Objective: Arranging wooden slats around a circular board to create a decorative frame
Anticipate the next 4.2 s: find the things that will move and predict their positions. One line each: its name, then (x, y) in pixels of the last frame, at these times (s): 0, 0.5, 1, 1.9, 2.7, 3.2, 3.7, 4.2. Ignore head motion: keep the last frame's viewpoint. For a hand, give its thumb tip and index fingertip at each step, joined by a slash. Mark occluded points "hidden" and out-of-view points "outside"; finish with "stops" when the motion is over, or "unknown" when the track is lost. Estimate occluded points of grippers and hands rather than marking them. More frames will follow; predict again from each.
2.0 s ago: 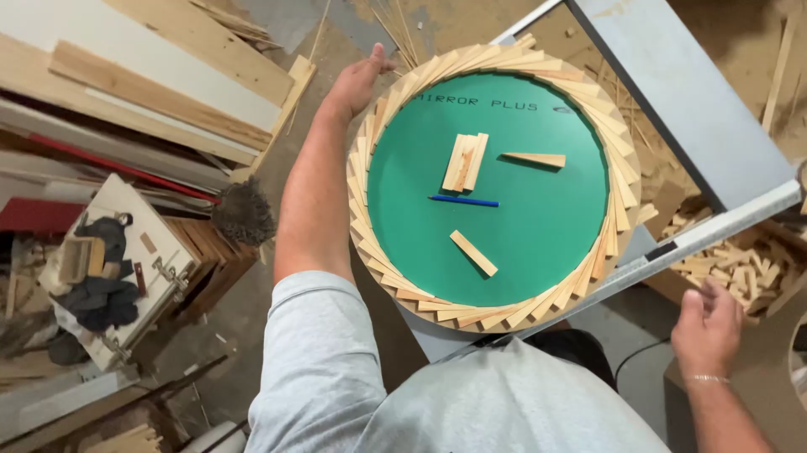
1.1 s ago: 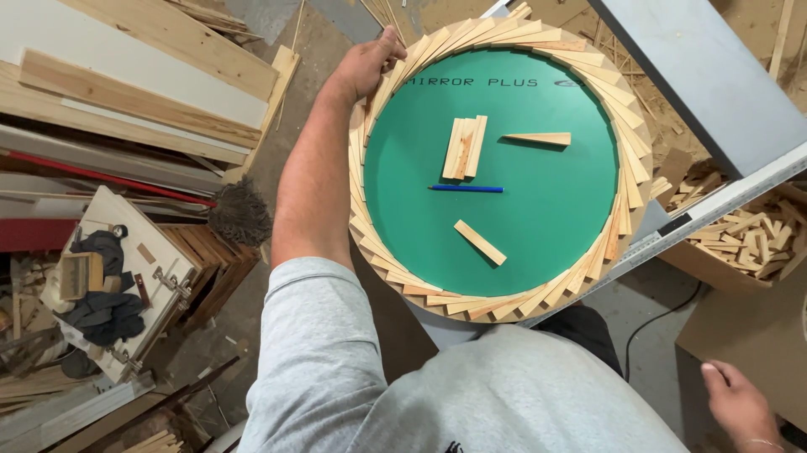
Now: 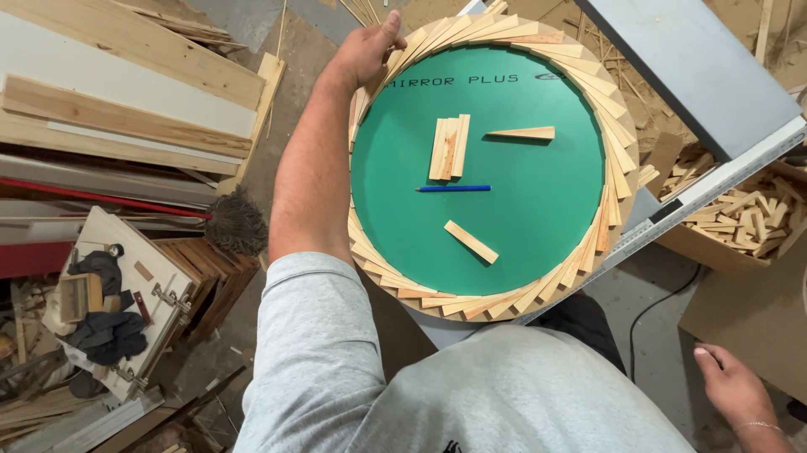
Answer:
left hand: (394, 15)/(403, 51) (399, 11)/(405, 48) (427, 3)/(428, 33) outside/(446, 3) outside/(446, 32) outside/(476, 7) outside/(469, 21) (428, 72)/(419, 63)
right hand: (701, 351)/(698, 352) (708, 363)/(704, 362) (706, 361)/(701, 359) (707, 365)/(702, 365) (705, 365)/(699, 366) (707, 368)/(701, 368) (704, 366)/(699, 367) (732, 287)/(730, 277)

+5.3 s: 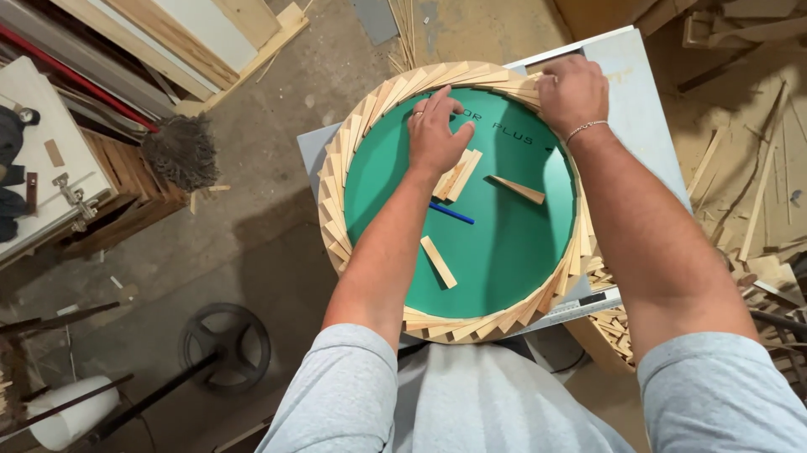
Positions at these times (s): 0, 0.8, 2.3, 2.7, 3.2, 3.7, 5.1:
right hand: (550, 78)/(543, 75) (544, 89)/(532, 86) (594, 102)/(575, 100) (569, 101)/(556, 96) (566, 101)/(553, 96) (572, 100)/(558, 95) (551, 123)/(535, 108)

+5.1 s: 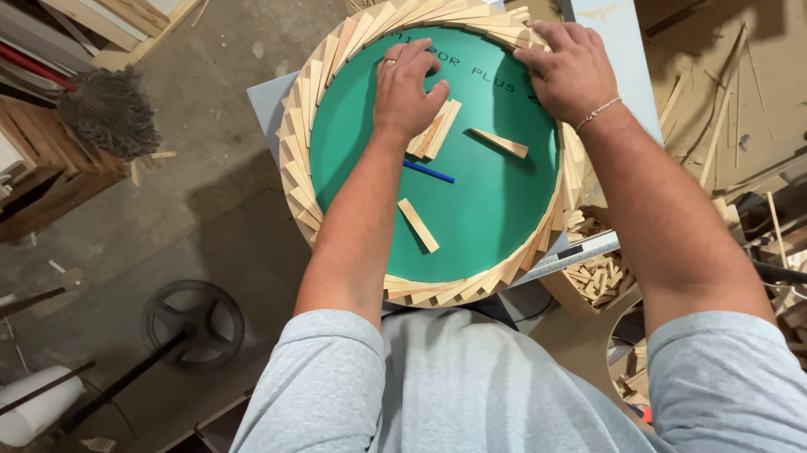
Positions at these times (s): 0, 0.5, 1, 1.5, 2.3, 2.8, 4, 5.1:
left hand: (441, 85)/(436, 75) (442, 85)/(436, 77) (440, 85)/(434, 77) (439, 85)/(435, 76) (354, 145)/(360, 131) (252, 179)/(253, 169) (287, 65)/(282, 97) (326, 29)/(322, 29)
right hand: (532, 70)/(515, 53) (536, 68)/(520, 58) (595, 80)/(583, 73) (570, 113)/(574, 112) (534, 32)/(533, 13) (490, 11)/outside (610, 234)/(598, 235) (614, 278)/(609, 279)

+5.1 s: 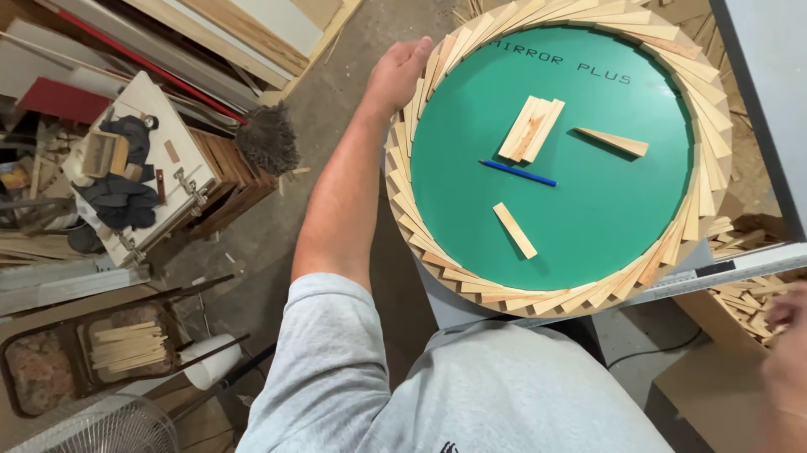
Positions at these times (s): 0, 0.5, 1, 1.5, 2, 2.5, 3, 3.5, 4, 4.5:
left hand: (427, 40)/(425, 42) (420, 48)/(423, 54) (406, 55)/(416, 90) (434, 91)/(439, 40) (445, 35)/(445, 32) (439, 31)/(441, 26) (413, 67)/(415, 58) (391, 90)/(392, 83) (435, 62)/(438, 45) (435, 90)/(463, 18)
right hand: (788, 299)/(780, 301) (759, 346)/(749, 346) (749, 346)/(741, 346) (748, 357)/(740, 358) (744, 362)/(734, 363) (745, 366)/(737, 370) (753, 364)/(747, 366) (729, 345)/(725, 350) (728, 346)/(723, 348) (743, 397)/(736, 398)

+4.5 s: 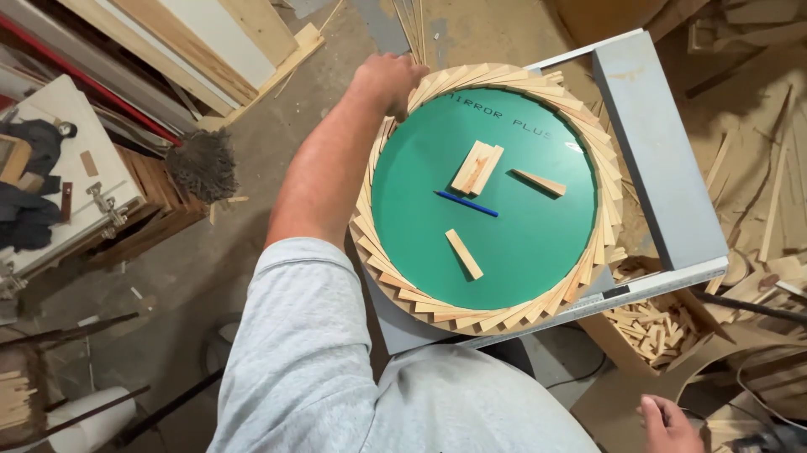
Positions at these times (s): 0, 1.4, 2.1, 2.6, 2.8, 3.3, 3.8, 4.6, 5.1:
tapered wooden slat: (398, 108) (407, 107) (418, 87) (427, 130) (419, 247) (335, 284) (323, 198) (326, 147) (327, 188)
left hand: (400, 125)/(427, 70) (413, 89)/(410, 83) (415, 76)/(408, 75) (421, 98)/(422, 106) (396, 210)/(404, 218) (318, 246)/(335, 248) (309, 146)/(325, 158) (346, 83)/(354, 121) (335, 143)/(350, 167)
right hand: (647, 397)/(641, 400) (638, 390)/(631, 392) (638, 387)/(632, 389) (644, 350)/(635, 347) (595, 328)/(589, 329) (566, 290)/(559, 289) (559, 299)/(552, 301) (547, 315)/(537, 316) (549, 309)/(538, 311)

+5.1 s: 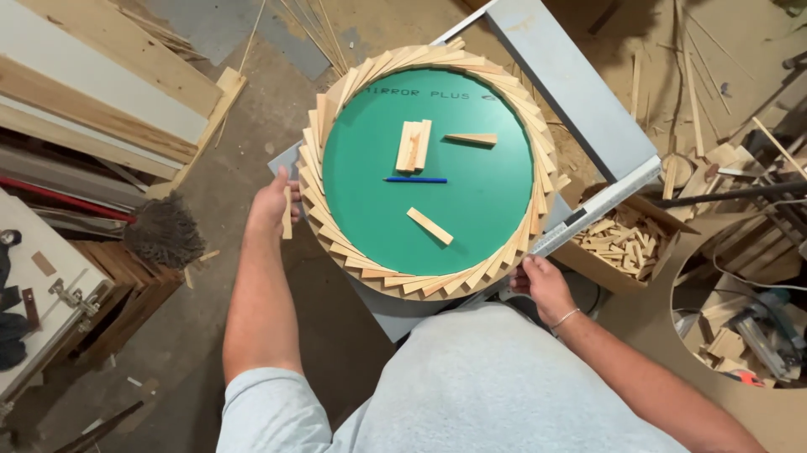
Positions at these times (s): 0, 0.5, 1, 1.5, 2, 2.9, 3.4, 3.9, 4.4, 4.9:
round green mirror board with wooden slat border: (429, 171) (432, 181) (439, 186) (441, 188) (451, 189) (464, 181) (463, 180) (468, 179) (463, 179) (474, 177)
tapered wooden slat: (288, 213) (317, 283) (350, 326) (348, 316) (380, 349) (388, 346) (368, 327) (396, 343) (363, 323) (395, 333)
left hand: (282, 169)/(304, 187) (300, 240)/(324, 254) (324, 286)/(353, 291) (334, 280)/(338, 289) (366, 314)/(373, 322) (377, 308)/(381, 313) (352, 293)/(357, 297) (382, 308)/(388, 312) (344, 289)/(353, 291) (384, 301)/(391, 300)
right hand: (525, 258)/(517, 263) (555, 208)/(556, 213) (571, 208)/(567, 211) (550, 241)/(545, 243) (564, 216)/(562, 217) (584, 198)/(577, 196) (578, 228)/(567, 225) (590, 201)/(579, 197) (583, 224)/(571, 218) (597, 184)/(583, 175)

